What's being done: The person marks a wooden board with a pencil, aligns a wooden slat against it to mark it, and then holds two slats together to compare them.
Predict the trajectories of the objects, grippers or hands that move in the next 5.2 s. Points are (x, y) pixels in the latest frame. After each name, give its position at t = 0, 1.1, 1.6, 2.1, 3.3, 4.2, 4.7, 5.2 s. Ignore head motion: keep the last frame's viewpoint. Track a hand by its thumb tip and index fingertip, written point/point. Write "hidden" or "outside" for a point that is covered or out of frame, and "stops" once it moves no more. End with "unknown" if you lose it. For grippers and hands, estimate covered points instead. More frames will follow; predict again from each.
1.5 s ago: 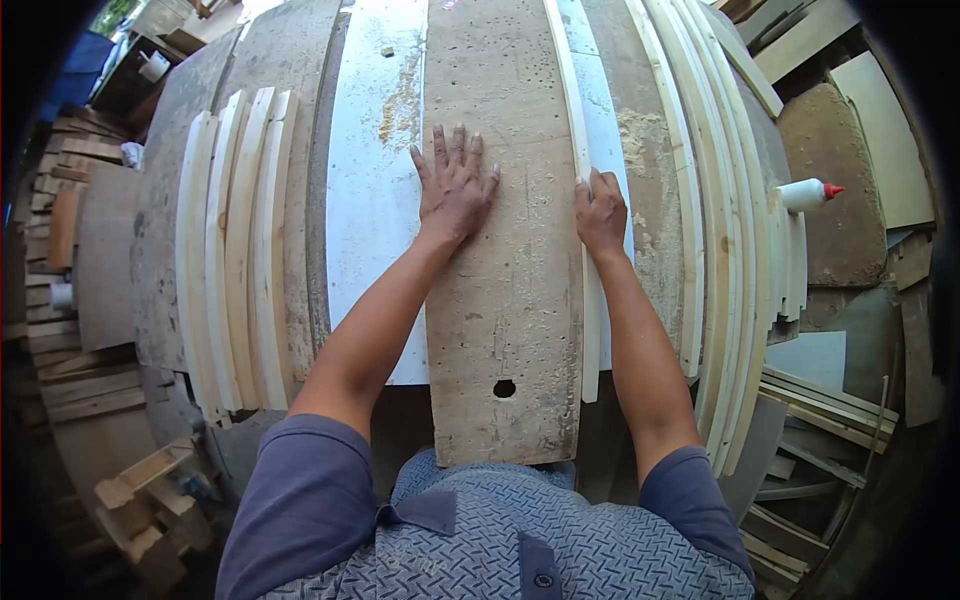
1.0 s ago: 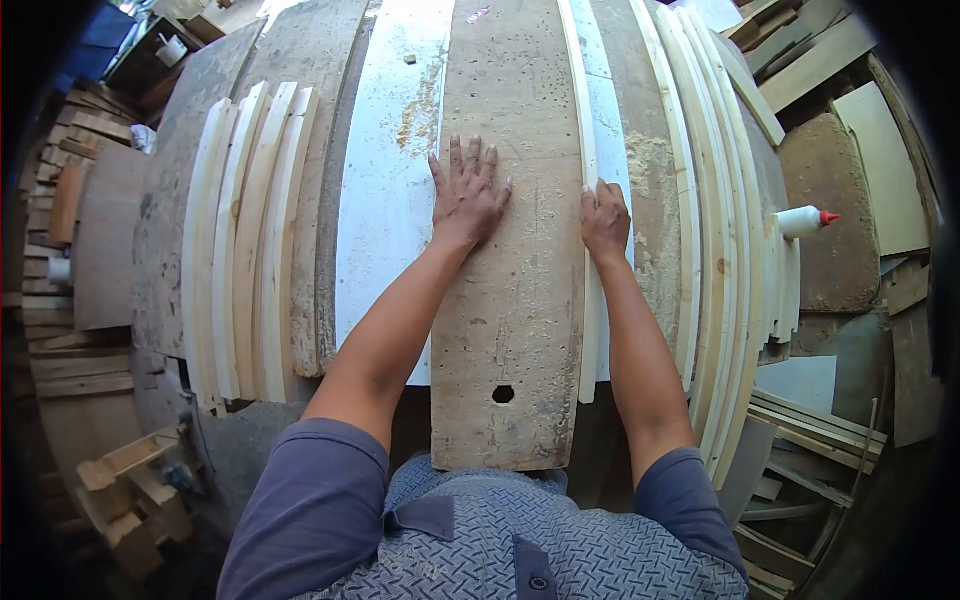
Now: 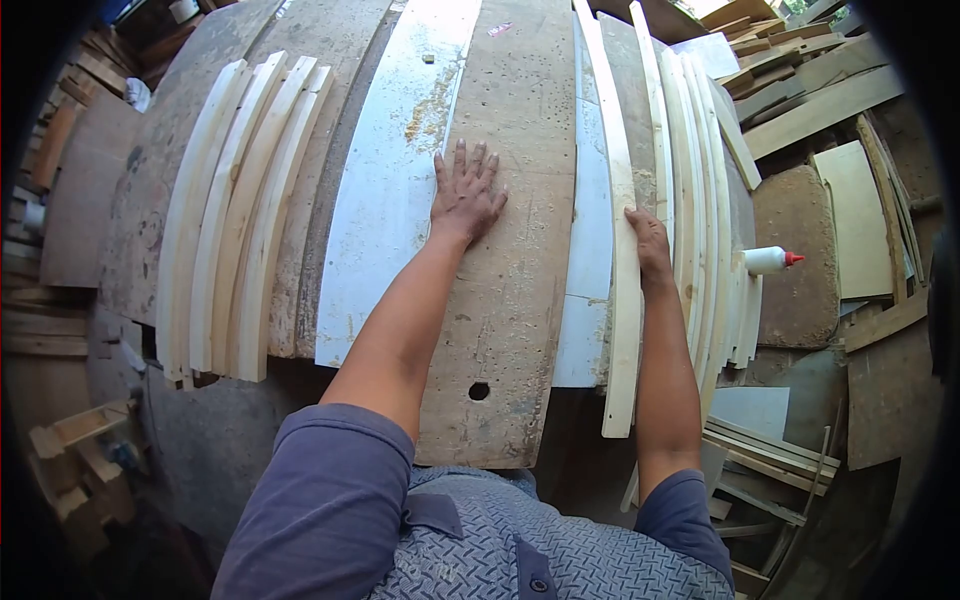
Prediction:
long pale wooden slat: (621, 177) (624, 180) (608, 181) (592, 181) (593, 199) stops
right hand: (627, 211)/(616, 206) (633, 212)/(614, 212) (613, 215)/(606, 207) (590, 220)/(596, 214) (584, 224)/(594, 222) stops

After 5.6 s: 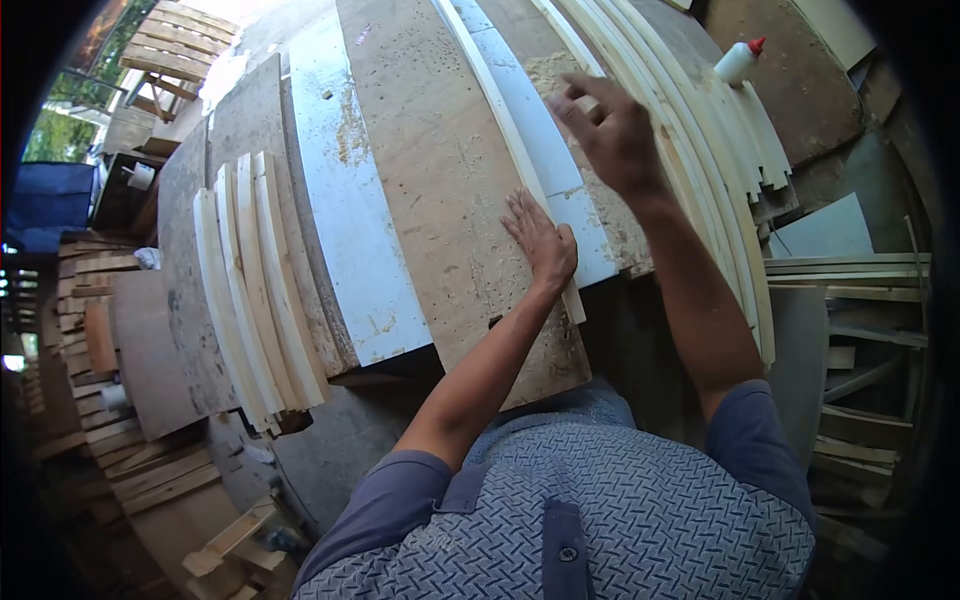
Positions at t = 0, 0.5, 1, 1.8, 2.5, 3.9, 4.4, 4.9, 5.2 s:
long pale wooden slat: (506, 123) (513, 141) (510, 138) hidden hidden hidden hidden (507, 134) (506, 133)
blue pencil: hidden hidden (890, 478) (610, 364) (606, 364) (606, 368) stops

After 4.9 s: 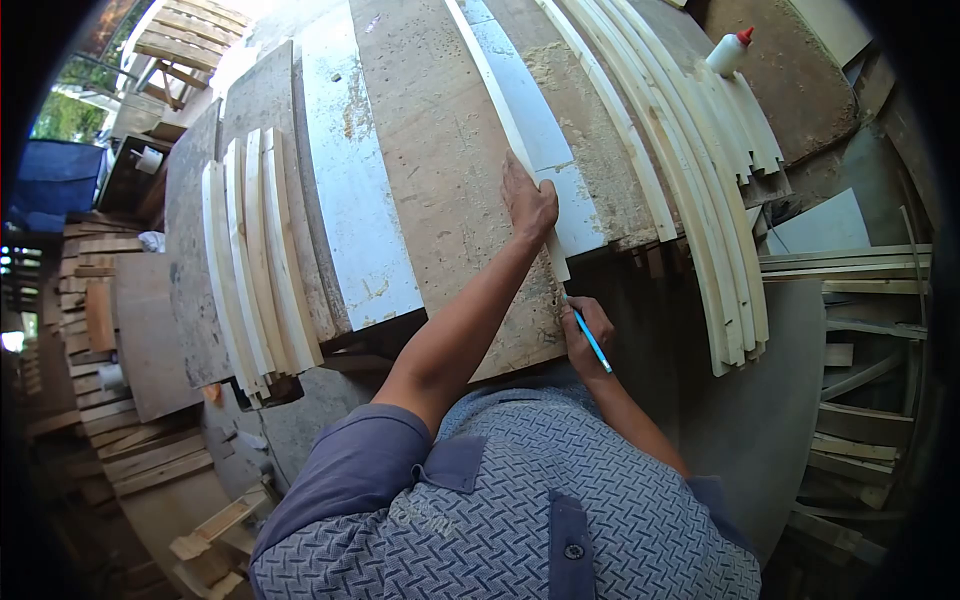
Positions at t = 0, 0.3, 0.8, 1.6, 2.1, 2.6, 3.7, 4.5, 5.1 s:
long pale wooden slat: (499, 108) (498, 107) (475, 123) (394, 135) (389, 133) (352, 161) (300, 196) stops
long pale wooden slat: (614, 102) (614, 102) (614, 102) (614, 102) (568, 38) (516, 43) (309, 193) (318, 192) (318, 192)
long knotty wooden slat: hidden hidden hidden hidden hidden hidden hidden (709, 94) (676, 148)
blue pencil: (590, 337) (590, 338) (599, 324) (487, 278) (494, 294) stops
left hand: (543, 184)/(503, 153) (542, 184)/(505, 153) (509, 204)/(473, 171) (441, 256)/(414, 218) (429, 241)/(398, 221) (383, 258)/(360, 245) (337, 307)/(307, 296) (355, 283)/(325, 269) (480, 240)/(469, 203)
right hand: (571, 309)/(574, 302) (572, 308)/(575, 301) (578, 299)/(578, 292) (487, 305)/(511, 307) (643, 187)/(655, 177) (615, 216)/(625, 202) (406, 330)/(414, 306) (758, 208)/(768, 197) (652, 438)/(665, 421)

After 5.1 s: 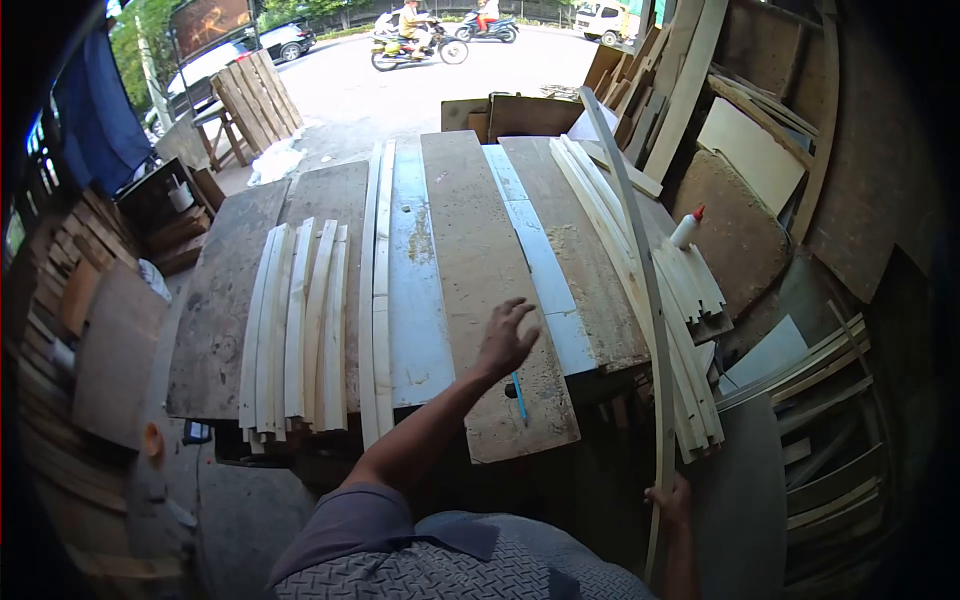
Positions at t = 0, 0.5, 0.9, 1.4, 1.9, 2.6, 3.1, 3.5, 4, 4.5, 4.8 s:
long knotty wooden slat: (650, 285) (622, 370) (605, 416) (585, 412) (578, 402) (572, 381) (568, 358) (554, 342) (557, 321) (548, 301) (548, 303)
left hand: (537, 329)/(531, 306) (641, 340)/(595, 308) (614, 406)/(588, 367) (592, 400)/(575, 361) (587, 392)/(571, 352) (578, 365)/(562, 328) (566, 332)/(550, 297) unknown
right hand: (648, 489)/(655, 478) (640, 585)/(651, 585) (641, 598)/outside (632, 593)/(635, 599) (623, 589)/(624, 599) (619, 569)/(617, 585) (615, 539)/(612, 554) (608, 508)/(605, 524) (599, 451)/(607, 445) (576, 392)/(580, 383) (570, 374)/(575, 367)

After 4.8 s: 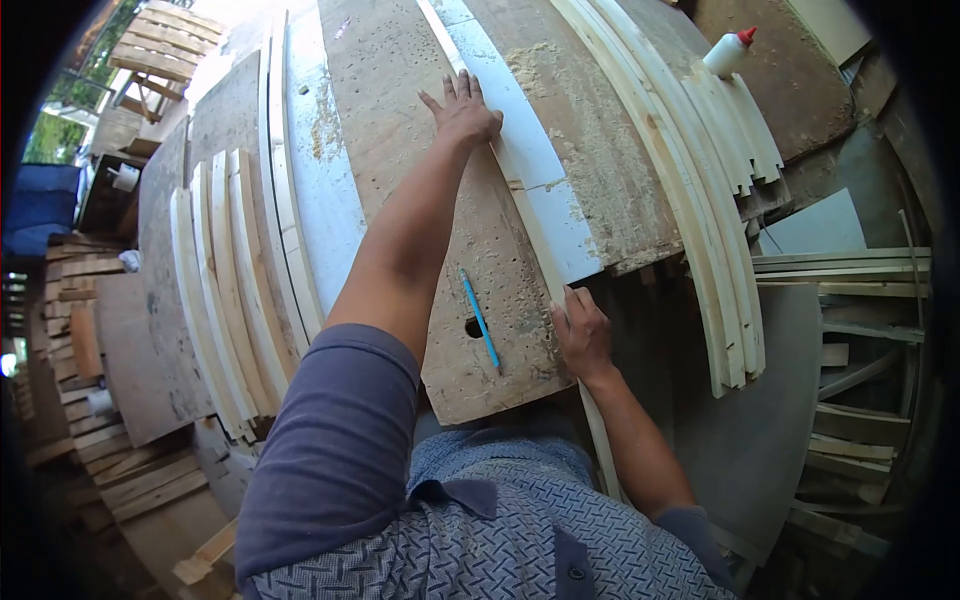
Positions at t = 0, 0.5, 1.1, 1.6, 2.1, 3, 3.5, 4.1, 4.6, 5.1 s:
long knotty wooden slat: (514, 183) (517, 185) (520, 196) (524, 207) (518, 199) (508, 170) (509, 170) (500, 154) (496, 142) (492, 140)
left hand: (496, 111)/(470, 74) (490, 111)/(464, 78) (524, 180)/(497, 137) (519, 178)/(494, 135) (507, 151)/(484, 111) (510, 151)/(481, 115) (520, 174)/(486, 129) (503, 137)/(473, 99) (498, 125)/(468, 90) unknown
right hand: (556, 305)/(564, 289) (540, 260)/(549, 247) (518, 202)/(527, 204) (578, 372)/(586, 348) (570, 344)/(575, 326) (549, 289)/(555, 272) (535, 252)/(544, 239) (516, 209)/(530, 209) (510, 196)/(526, 197) (508, 194)/(524, 195)

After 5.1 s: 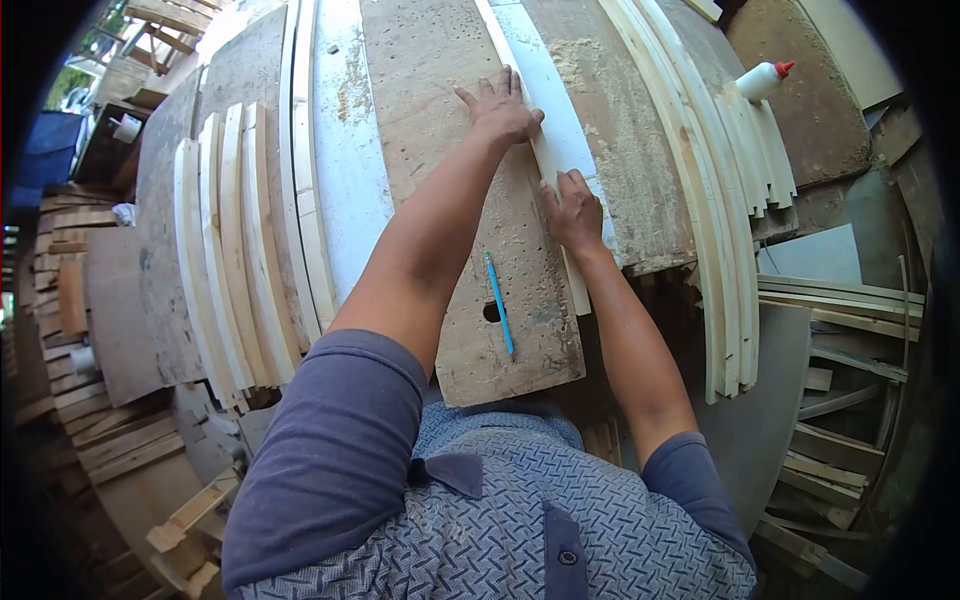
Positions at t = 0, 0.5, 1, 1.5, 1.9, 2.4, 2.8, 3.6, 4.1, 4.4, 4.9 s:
long knotty wooden slat: (534, 127) (540, 88) (579, 120) (593, 130) (592, 131) (594, 143) (603, 169) (617, 206) (622, 224) (621, 222) (632, 224)
right hand: (544, 183)/(557, 186) (583, 188)/(595, 195) (650, 251)/(625, 264) (661, 268)/(631, 277) (659, 270)/(630, 281) (655, 278)/(625, 290) (656, 302)/(626, 315) (659, 342)/(629, 355) (662, 349)/(637, 361) (657, 354)/(641, 364) (670, 357)/(663, 359)

